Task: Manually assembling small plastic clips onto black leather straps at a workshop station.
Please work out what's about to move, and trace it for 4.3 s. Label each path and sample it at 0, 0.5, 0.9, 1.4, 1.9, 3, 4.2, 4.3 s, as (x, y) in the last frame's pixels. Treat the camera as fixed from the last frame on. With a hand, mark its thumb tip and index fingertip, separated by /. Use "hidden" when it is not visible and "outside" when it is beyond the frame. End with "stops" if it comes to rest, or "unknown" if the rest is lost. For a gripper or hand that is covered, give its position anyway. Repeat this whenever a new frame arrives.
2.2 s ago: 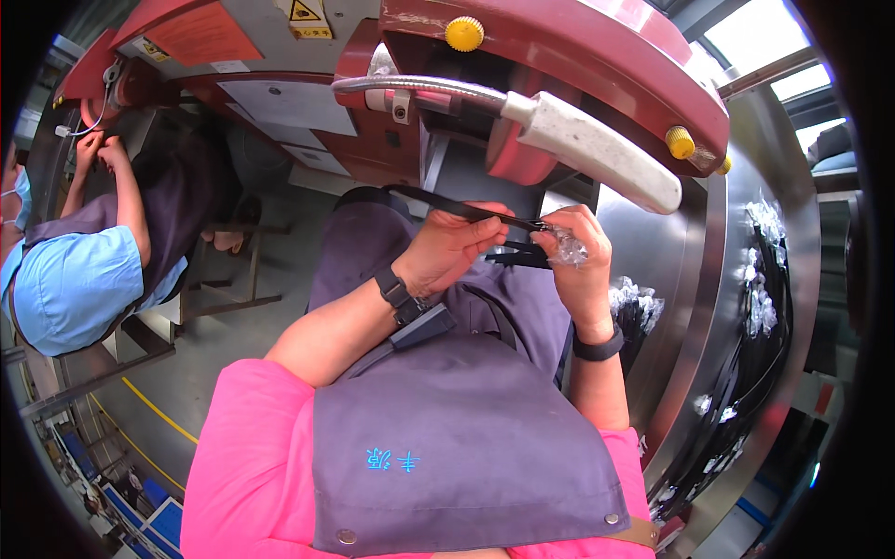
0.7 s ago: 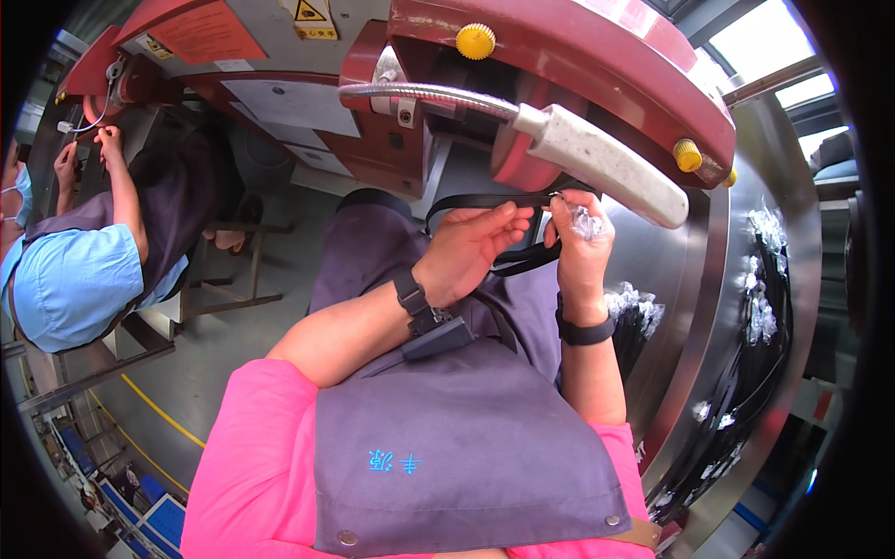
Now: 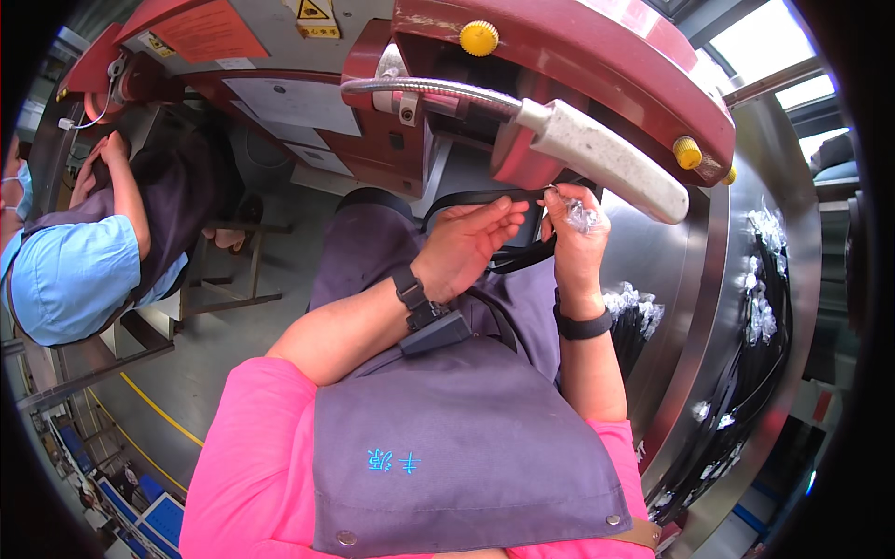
bundle of black leather straps with plastic-wrapped clips: (520, 204) (528, 230) (519, 203) (517, 201) (529, 205) (591, 280) (493, 254) (501, 255)
left hand: (502, 199)/(516, 203) (509, 220)/(523, 209) (501, 203)/(516, 206) (496, 198)/(510, 199) (515, 207)/(529, 210) (552, 313)/(580, 255) (511, 286)/(506, 300) (520, 285)/(516, 300)
right hand: (550, 194)/(554, 189) (557, 229)/(565, 217) (551, 201)/(553, 202) (545, 188)/(547, 189) (565, 207)/(569, 200) (709, 295)/(706, 279) (546, 239)/(523, 268) (541, 239)/(505, 267)

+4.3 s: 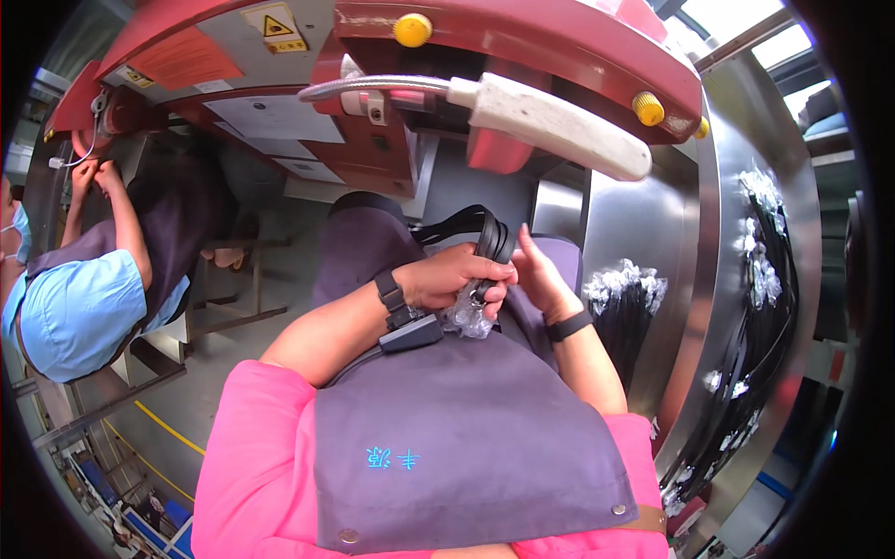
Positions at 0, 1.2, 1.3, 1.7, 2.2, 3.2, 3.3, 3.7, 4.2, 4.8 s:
bundle of black leather straps with plastic-wrapped clips: (491, 243) (447, 219) (450, 218) (448, 210) (470, 199) stops
left hand: (512, 271)/(511, 286) (476, 240)/(480, 233) (479, 240)/(482, 230) (481, 225)/(486, 213) (493, 202)/(510, 202) (494, 192)/(516, 193) (494, 192)/(516, 193) (508, 201)/(521, 193) (495, 194)/(516, 195) (495, 194)/(513, 191)
right hand: (532, 224)/(499, 256) (494, 255)/(492, 239) (498, 265)/(504, 244) (527, 241)/(529, 229) (534, 200)/(533, 192) (535, 180)/(533, 174) (536, 180)/(534, 174) (552, 199)/(548, 189) (541, 186)/(536, 180) (538, 179)/(533, 175)

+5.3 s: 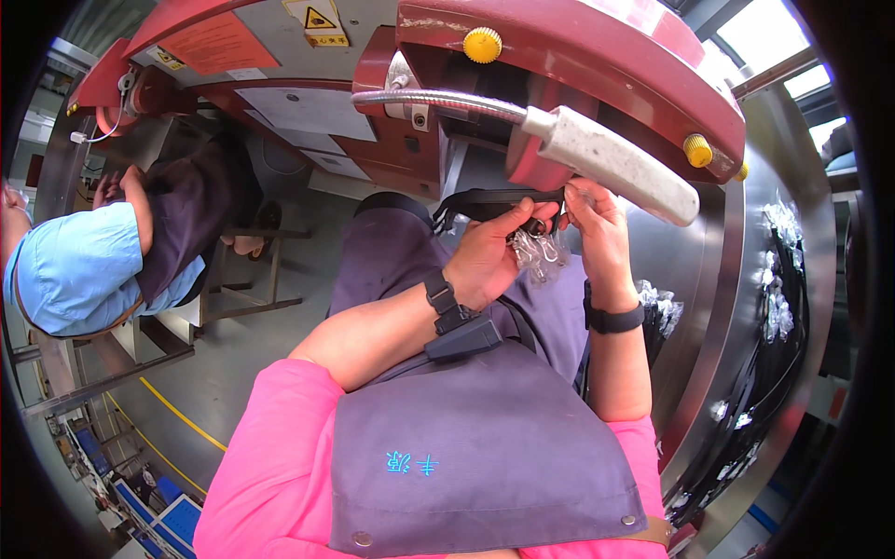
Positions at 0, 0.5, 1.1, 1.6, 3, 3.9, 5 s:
left hand: (525, 200)/(543, 201) (525, 212)/(540, 215) (523, 218)/(527, 211) (517, 196)/(541, 205) (521, 198)/(541, 203) (530, 208)/(541, 201) (517, 193)/(531, 198)
right hand: (571, 191)/(565, 183) (576, 232)/(575, 218) (567, 234)/(572, 223) (563, 195)/(561, 191) (568, 194)/(564, 188) (578, 221)/(578, 212) (562, 187)/(562, 187)

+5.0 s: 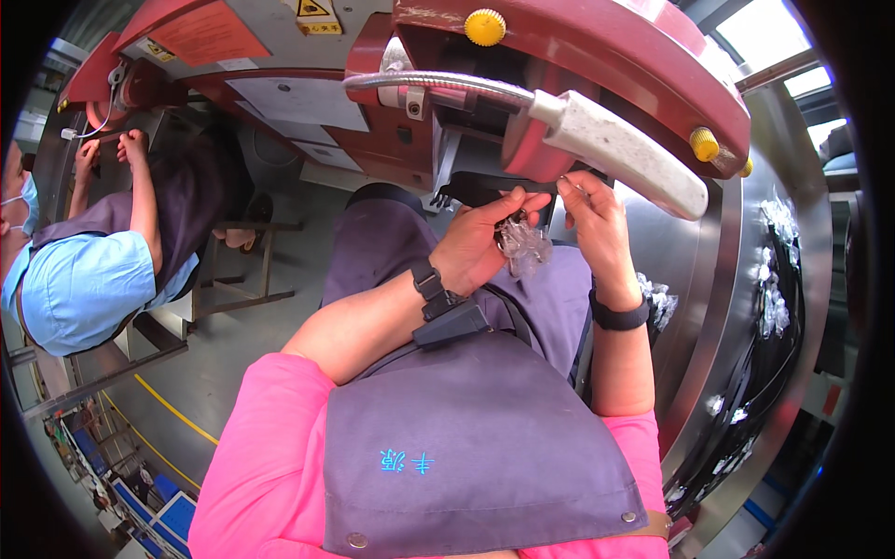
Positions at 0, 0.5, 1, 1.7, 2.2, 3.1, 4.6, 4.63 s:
bundle of black leather straps with plastic-wrapped clips: (485, 189) (494, 201) (497, 205) (488, 206) (482, 200) (491, 194) (484, 208) (484, 208)
left hand: (516, 188)/(530, 193) (522, 205)/(534, 207) (524, 222)/(526, 208) (513, 215)/(520, 206) (506, 199)/(523, 201) (514, 193)/(526, 195) (510, 219)/(514, 207) (511, 218)/(515, 206)
right hand: (562, 183)/(561, 182) (575, 245)/(560, 222) (575, 245)/(584, 233) (569, 222)/(576, 214) (565, 193)/(567, 188) (571, 186)/(573, 179) (544, 237)/(551, 230) (546, 234)/(553, 228)

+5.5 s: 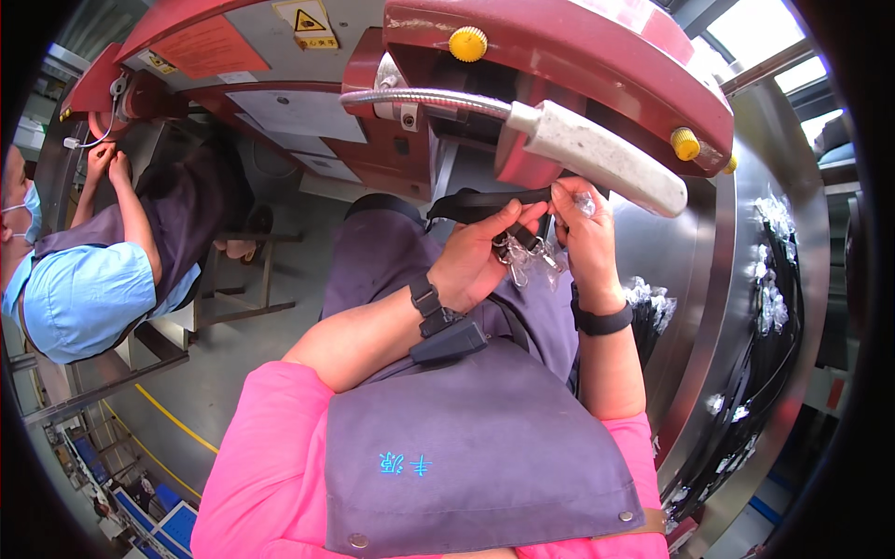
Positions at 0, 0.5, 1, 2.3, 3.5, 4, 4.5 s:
right hand: (557, 188)/(553, 187) (558, 187)/(555, 185) (569, 211)/(566, 204) (561, 222)/(559, 207) (557, 191)/(554, 189) (555, 187)/(553, 185) (567, 199)/(564, 195)

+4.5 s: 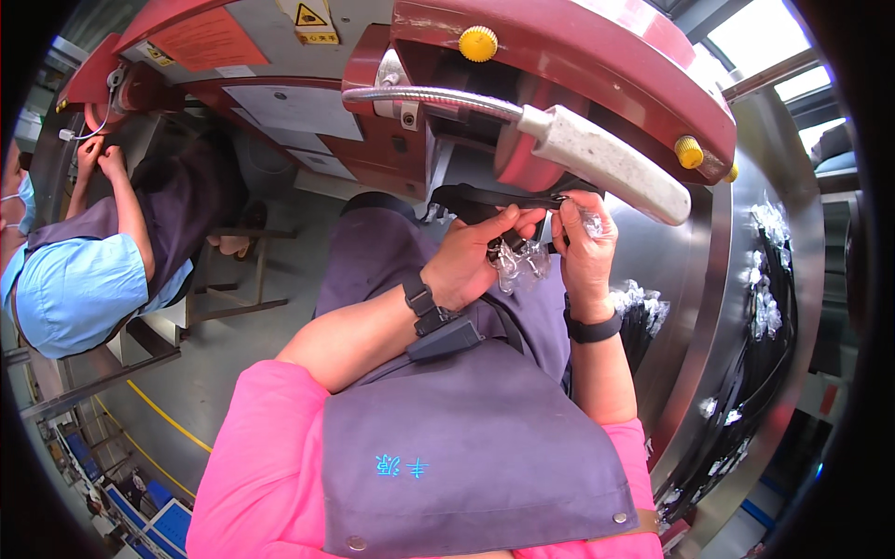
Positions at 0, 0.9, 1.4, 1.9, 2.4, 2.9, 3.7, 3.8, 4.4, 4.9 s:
bundle of black leather straps with plastic-wrapped clips: (484, 203) (481, 199) (510, 221) (486, 227) (480, 213) (489, 210) (486, 207) stops
left hand: (513, 206)/(524, 207) (506, 200)/(523, 201) (529, 225)/(542, 229) (503, 213)/(521, 215) (505, 224)/(515, 215) (512, 212)/(522, 204) (509, 201)/(525, 204) (510, 201)/(526, 204) (519, 206)/(531, 204) (511, 202)/(525, 202)
right hand: (566, 201)/(563, 197) (558, 194)/(555, 189) (591, 209)/(596, 220) (571, 231)/(562, 230) (543, 246)/(549, 238) (555, 205)/(553, 204) (554, 190)/(551, 189) (555, 190)/(552, 190) (565, 201)/(562, 197) (557, 194)/(554, 192)

